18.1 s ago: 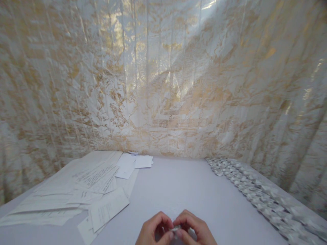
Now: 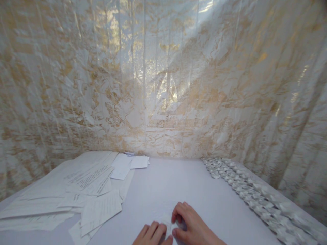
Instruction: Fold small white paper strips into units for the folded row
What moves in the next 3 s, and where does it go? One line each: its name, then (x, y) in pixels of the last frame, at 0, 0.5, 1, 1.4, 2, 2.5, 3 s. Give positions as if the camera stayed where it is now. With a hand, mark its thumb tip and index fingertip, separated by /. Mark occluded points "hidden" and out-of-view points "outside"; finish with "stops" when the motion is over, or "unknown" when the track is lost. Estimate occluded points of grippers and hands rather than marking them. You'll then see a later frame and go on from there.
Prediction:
small white printed paper strip: hidden hidden (168, 238) (166, 239) (163, 238) (165, 243) (162, 243)
right hand: (180, 234)/(174, 226) (192, 230)/(179, 220) (179, 239)/(168, 237) outside/(167, 241) (173, 241)/(165, 233) (172, 238)/(166, 236) (162, 240)/(170, 241)

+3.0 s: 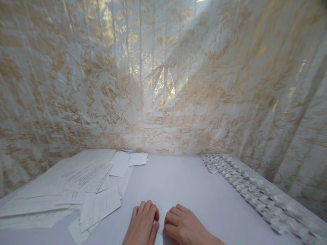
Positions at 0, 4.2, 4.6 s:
small white printed paper strip: (160, 235) (162, 225) (161, 228)
left hand: (153, 224)/(157, 225) (152, 231)/(155, 229) (152, 233)/(157, 222)
right hand: (161, 232)/(168, 234) (168, 229)/(164, 227) (168, 229)/(164, 222)

